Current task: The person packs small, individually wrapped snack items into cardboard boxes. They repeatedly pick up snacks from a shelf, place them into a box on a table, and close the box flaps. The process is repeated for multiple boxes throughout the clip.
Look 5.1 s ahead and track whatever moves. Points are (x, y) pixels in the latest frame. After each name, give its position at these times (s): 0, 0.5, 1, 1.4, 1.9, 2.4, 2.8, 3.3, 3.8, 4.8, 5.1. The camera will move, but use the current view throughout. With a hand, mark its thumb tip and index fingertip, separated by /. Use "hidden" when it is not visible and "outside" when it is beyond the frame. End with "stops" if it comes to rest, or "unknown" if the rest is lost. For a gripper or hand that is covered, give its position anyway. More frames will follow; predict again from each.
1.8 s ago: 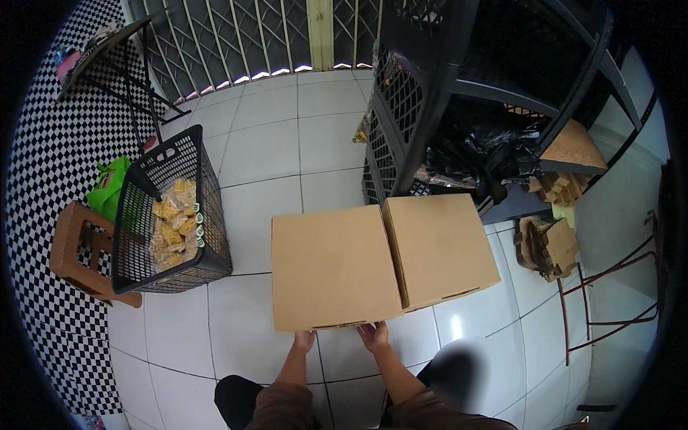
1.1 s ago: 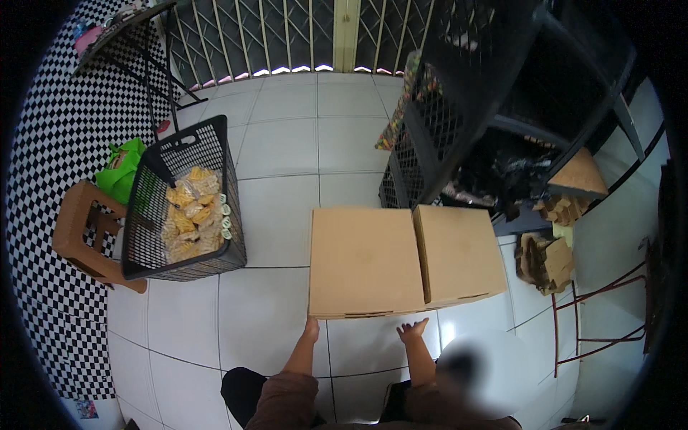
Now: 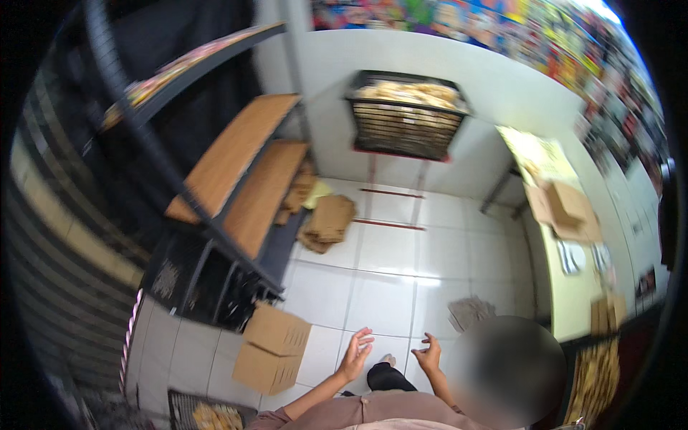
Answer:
closed cardboard box: (566, 203) (566, 203) (566, 203) (566, 203) (566, 203) (566, 212) (587, 222) (573, 319) (584, 305) stops
left hand: (370, 345)/(366, 328) (453, 282)/(454, 271) (478, 217)/(480, 215) (537, 208)/(541, 202) (545, 206)/(557, 202) (550, 196)/(548, 196) (562, 199)/(568, 199) (550, 196)/(554, 193) (537, 191)/(539, 185) (544, 189)/(543, 193) (546, 187)/(544, 194)
right hand: (413, 351)/(424, 336) (461, 330)/(467, 328) (485, 260)/(489, 261) (545, 217)/(556, 213) (544, 211)/(557, 207) (558, 218)/(563, 232) (581, 235)/(582, 252) (566, 333)/(559, 346) (576, 315)/(579, 324) (556, 241)/(560, 248) (562, 233)/(558, 241)

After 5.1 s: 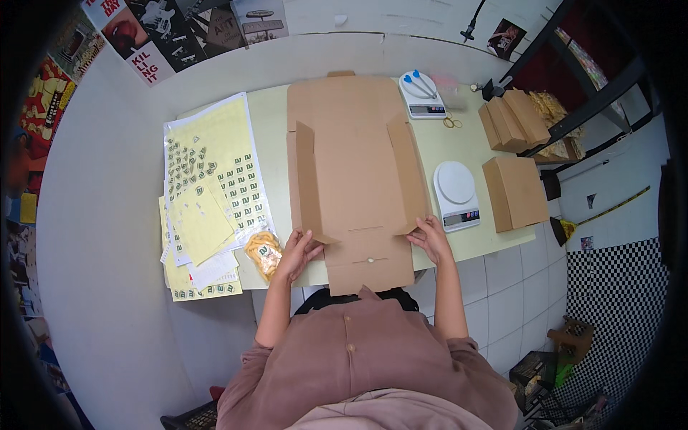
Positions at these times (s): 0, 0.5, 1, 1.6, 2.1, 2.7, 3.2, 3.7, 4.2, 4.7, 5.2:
foldable open cardboard box: (357, 185) (358, 182) (359, 180) (356, 171) (358, 170) (359, 147) (361, 182) (362, 184) (359, 176) stops
clear bag of yellow snacks: (264, 254) (264, 254) (264, 254) (264, 254) (264, 254) (264, 254) (264, 254) (267, 253) (269, 253) (359, 214) (345, 225)
left hand: (309, 230)/(312, 226) (329, 224)/(319, 229) (318, 223)/(317, 230) (328, 227)/(316, 226) (321, 231)/(313, 228) (338, 263)/(316, 236) (366, 262)/(352, 233) (280, 262)/(249, 259) (278, 268)/(261, 256) (300, 258)/(283, 241) (317, 286)/(299, 275)
right hand: (418, 217)/(418, 217) (403, 215)/(411, 213) (405, 216)/(408, 214) (396, 222)/(406, 203) (373, 228)/(365, 227) (375, 208)/(365, 203) (381, 256)/(374, 252) (376, 265)/(371, 252) (339, 256)/(338, 231) (363, 222)/(367, 209) (347, 232)/(362, 195)

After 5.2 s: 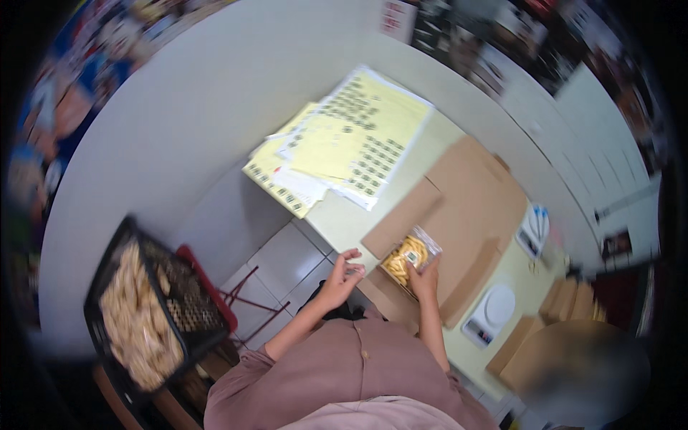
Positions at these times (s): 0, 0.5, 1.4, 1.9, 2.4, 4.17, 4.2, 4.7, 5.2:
clear bag of yellow snacks: (411, 258) (409, 254) (420, 269) stops
left hand: (361, 271)/(356, 252) (312, 337)/(296, 323) outside/(411, 429) outside outside/(509, 425) (547, 380)/(547, 374) (546, 380)/(546, 374) (537, 380)/(537, 374) (546, 383)/(544, 374)
right hand: (409, 263)/(442, 252) (410, 255)/(427, 232) outside outside outside/(490, 426) (549, 385)/(551, 381) (556, 378)/(558, 372) (599, 338)/(603, 333) (543, 404)/(550, 398)

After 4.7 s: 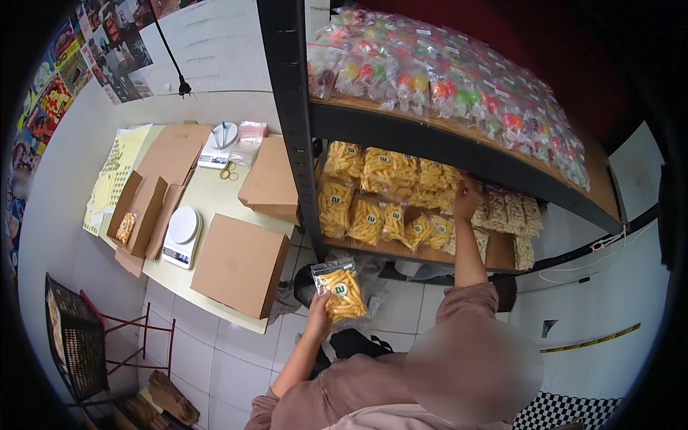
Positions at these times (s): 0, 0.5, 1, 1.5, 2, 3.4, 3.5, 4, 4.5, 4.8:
clear bag of yellow snacks: (341, 291) (357, 282) (328, 298) (315, 305) (324, 311) (290, 333) (297, 326) (275, 340) (272, 346) (277, 342)
clear bag of yellow snacks: hidden (338, 294) (311, 316) (306, 327) (309, 325) (274, 344) (280, 337) (262, 352) (258, 358) (264, 353)
clear bag of yellow snacks: (368, 220) (368, 220) (368, 220) (382, 221) (336, 309) (306, 334) (313, 325) (294, 339) (290, 345) (296, 342)
clear bag of yellow snacks: hidden hidden hidden hidden hidden (349, 269) (325, 297) (305, 319) (300, 326) (306, 324)
clear bag of yellow snacks: hidden hidden hidden hidden hidden (359, 220) (359, 220) (365, 213) (350, 215) (423, 232)
left hand: (329, 292)/(334, 284) (343, 291)/(343, 280) (296, 316)/(316, 305) (293, 327)/(311, 308) (302, 327)/(315, 310) (257, 348)/(286, 310) (266, 344)/(286, 308) (243, 353)/(257, 323) (241, 360)/(255, 331) (247, 355)/(262, 327)
right hand: (462, 184)/(464, 175) (362, 327)/(360, 314) (377, 231)/(377, 237) (392, 238)/(393, 241) (372, 283)/(367, 280) (376, 285)/(378, 276) (353, 307)/(355, 300) (356, 210)/(357, 220) (362, 217)/(362, 219) (424, 239)/(422, 235)

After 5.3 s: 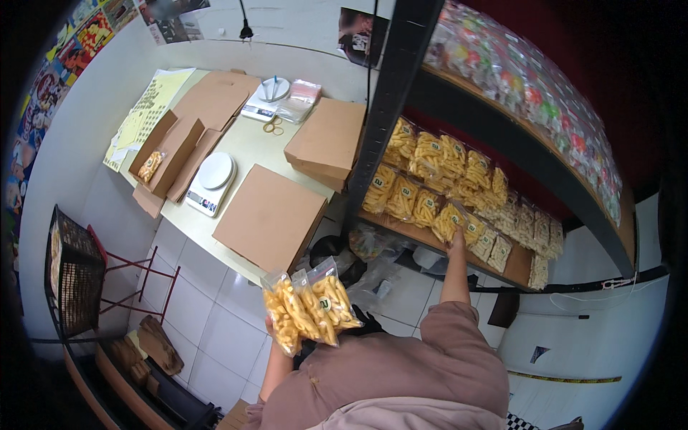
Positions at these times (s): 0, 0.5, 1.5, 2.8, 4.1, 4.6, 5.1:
clear bag of yellow snacks: (297, 310) (200, 337) hidden hidden (95, 148) (93, 136) (94, 137)
clear bag of yellow snacks: (281, 319) (220, 335) hidden hidden (116, 171) (111, 158) (114, 159)
clear bag of yellow snacks: (316, 312) (207, 343) hidden hidden (89, 145) (88, 134) (89, 134)
clear bag of yellow snacks: (334, 298) (247, 322) hidden hidden (111, 160) (180, 154) (159, 143)
clear bag of yellow snacks: (448, 223) (448, 268) (171, 170) (174, 143) (164, 141) stops
clear bag of yellow snacks: hidden hidden (156, 194) (121, 137) stops
left hand: (260, 316)/(285, 293) (203, 334)/(224, 310) unknown
right hand: (456, 224)/(449, 227) (454, 274)/(450, 271) (177, 185)/(181, 181) (169, 146)/(175, 146) (134, 156)/(142, 152) (188, 173)/(196, 172) (172, 154)/(185, 142)

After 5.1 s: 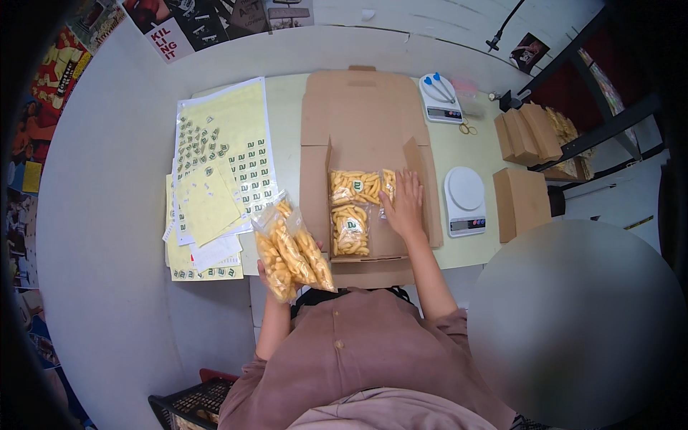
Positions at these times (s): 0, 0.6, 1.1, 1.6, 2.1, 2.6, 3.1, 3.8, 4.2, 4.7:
clear bag of yellow snacks: (290, 254) (316, 247) (307, 239) (334, 230) (348, 228) (354, 232) stops
clear bag of yellow snacks: (274, 264) (301, 263) (288, 250) (312, 261) (306, 255) (367, 186) (358, 192) (355, 188) stops
clear bag of yellow snacks: (314, 258) (330, 241) (391, 232) (390, 231) (390, 231) (390, 231) (390, 231) (390, 231) hidden hidden
clear bag of yellow snacks: (277, 219) (277, 219) (277, 219) (277, 219) (277, 219) (282, 224) (286, 228) (342, 238) (402, 196) (400, 186)
left hand: (254, 260)/(290, 227) (278, 256)/(302, 233) (269, 247)/(291, 229) (304, 255)/(312, 238) (295, 245)/(293, 236) (292, 234)/(265, 225) (302, 248)/(266, 220) (329, 254)/(312, 207) (379, 232)/(371, 195) (376, 234)/(368, 196)
right hand: (382, 197)/(398, 174) (345, 240)/(347, 210) (398, 222)/(392, 210) (347, 233)/(349, 213) (354, 225)/(369, 198) (384, 188)/(392, 181) (363, 201)/(377, 179) (369, 240)/(365, 223) (395, 224)/(393, 219) (387, 203)/(395, 179)

